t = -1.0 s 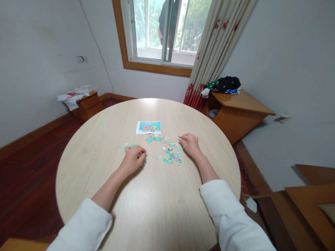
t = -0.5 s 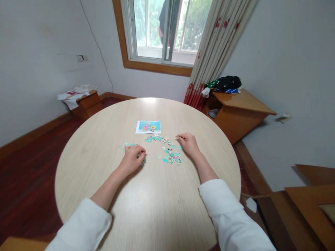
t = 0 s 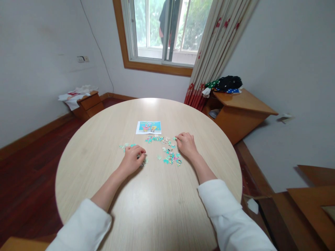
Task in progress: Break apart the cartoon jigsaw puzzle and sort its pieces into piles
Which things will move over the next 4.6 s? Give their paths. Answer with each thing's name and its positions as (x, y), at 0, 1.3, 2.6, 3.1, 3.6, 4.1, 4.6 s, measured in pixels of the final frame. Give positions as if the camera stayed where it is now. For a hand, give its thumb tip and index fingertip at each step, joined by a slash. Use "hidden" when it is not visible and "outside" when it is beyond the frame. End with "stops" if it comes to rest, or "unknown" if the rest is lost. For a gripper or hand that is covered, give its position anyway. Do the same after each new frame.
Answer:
left hand: (144, 153)/(145, 155) (144, 153)/(145, 155) (143, 153)/(145, 155) (144, 153)/(145, 155) (152, 160)/(156, 156) (163, 169)/(164, 159) (170, 179)/(172, 167)
right hand: (177, 140)/(174, 140) (167, 144)/(166, 141) (173, 146)/(173, 145) (171, 145)/(170, 146) (171, 157)/(169, 153) (171, 161)/(173, 157) (167, 154)/(171, 152)

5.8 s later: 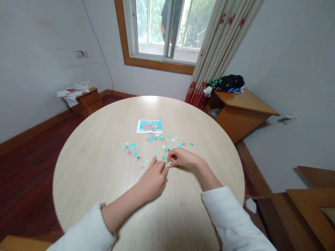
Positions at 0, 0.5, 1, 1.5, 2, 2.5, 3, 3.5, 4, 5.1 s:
left hand: (166, 178)/(171, 170) (167, 179)/(170, 172) (160, 159)/(162, 151) (150, 150)/(154, 149) (146, 152)/(149, 151) (155, 153)/(156, 146) (155, 154)/(155, 146) (152, 155)/(154, 148) (153, 156)/(155, 150) (153, 155)/(155, 151)
right hand: (169, 167)/(169, 165) (172, 161)/(172, 162) (165, 152)/(164, 153) (162, 148)/(158, 145) (162, 145)/(160, 146) (163, 145)/(161, 142) (164, 142)/(160, 138) (168, 147)/(164, 147) (169, 142)/(168, 144) (160, 140)/(158, 140)

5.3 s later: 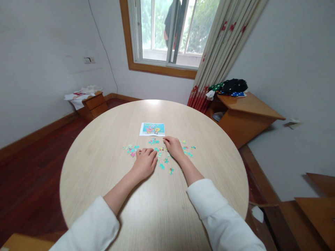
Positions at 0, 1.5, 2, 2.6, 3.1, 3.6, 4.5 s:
left hand: (156, 157)/(158, 155) (154, 154)/(156, 150) (152, 154)/(153, 150) (148, 150)/(151, 152) (146, 157)/(138, 147) (158, 168)/(155, 154) (159, 169)/(159, 158)
right hand: (164, 140)/(161, 139) (156, 145)/(152, 144) (165, 138)/(161, 137) (162, 140)/(158, 140) (179, 156)/(182, 145) (179, 147)/(176, 141) (176, 143)/(175, 145)

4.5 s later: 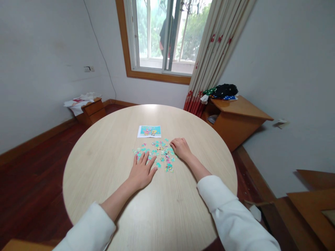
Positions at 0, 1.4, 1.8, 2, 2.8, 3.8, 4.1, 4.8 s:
left hand: (155, 167)/(155, 157) (153, 164)/(154, 155) (151, 162)/(152, 154) (150, 161)/(151, 154) (141, 158)/(142, 150) (142, 158)/(143, 152) (142, 158)/(143, 151) (165, 181)/(168, 170)
right hand: (171, 143)/(171, 145) (170, 148)/(169, 149) (172, 143)/(169, 145) (172, 143)/(170, 143) (169, 151)/(167, 154) (174, 170)/(171, 167) (173, 171)/(168, 170) (175, 174)/(170, 170)

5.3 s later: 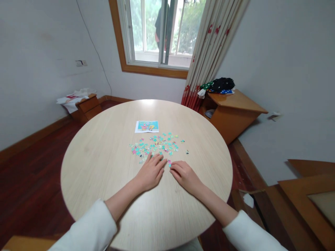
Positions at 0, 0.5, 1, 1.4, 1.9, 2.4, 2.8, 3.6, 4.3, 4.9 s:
cartoon jigsaw puzzle pieces: (157, 146) (157, 146) (158, 147) (157, 148) (156, 148) (149, 151) (149, 152) (149, 152) (145, 155) (146, 148)
left hand: (163, 169)/(168, 162) (160, 166)/(164, 160) (145, 167)/(146, 155) (145, 171)/(146, 159) (150, 155)/(149, 145) (141, 157)/(140, 148) (135, 156)/(133, 147) (140, 159)/(134, 149) (142, 165)/(137, 153) (144, 157)/(136, 146)
right hand: (171, 170)/(169, 171) (173, 167)/(169, 168) (174, 168)/(173, 155) (170, 170)/(168, 156) (158, 159)/(158, 147) (149, 146)/(150, 137) (166, 144)/(166, 136) (162, 142)/(164, 134) (148, 147)/(147, 138) (151, 160)/(153, 147)

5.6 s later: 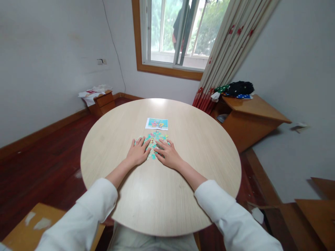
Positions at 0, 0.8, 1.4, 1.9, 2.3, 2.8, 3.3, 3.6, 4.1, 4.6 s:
cartoon jigsaw puzzle pieces: (154, 142) (157, 143) (154, 144) (159, 144) (159, 143) (160, 144) (163, 142) (163, 141) (161, 141) (160, 142)
left hand: (150, 149)/(150, 140) (151, 153)/(153, 154) (158, 155)/(152, 142) (153, 145)/(148, 136) (156, 145)/(150, 136) (156, 140)/(154, 133) (152, 143)/(152, 135) (154, 146)/(153, 136) (150, 156)/(152, 147) (146, 169)/(150, 154)
right hand: (156, 154)/(153, 151) (178, 147)/(175, 147) (155, 147)/(154, 138) (168, 148)/(169, 137) (164, 151)/(168, 139) (164, 151)/(162, 141) (160, 168)/(155, 158) (159, 169)/(156, 156) (160, 170)/(158, 155) (164, 175)/(160, 159)

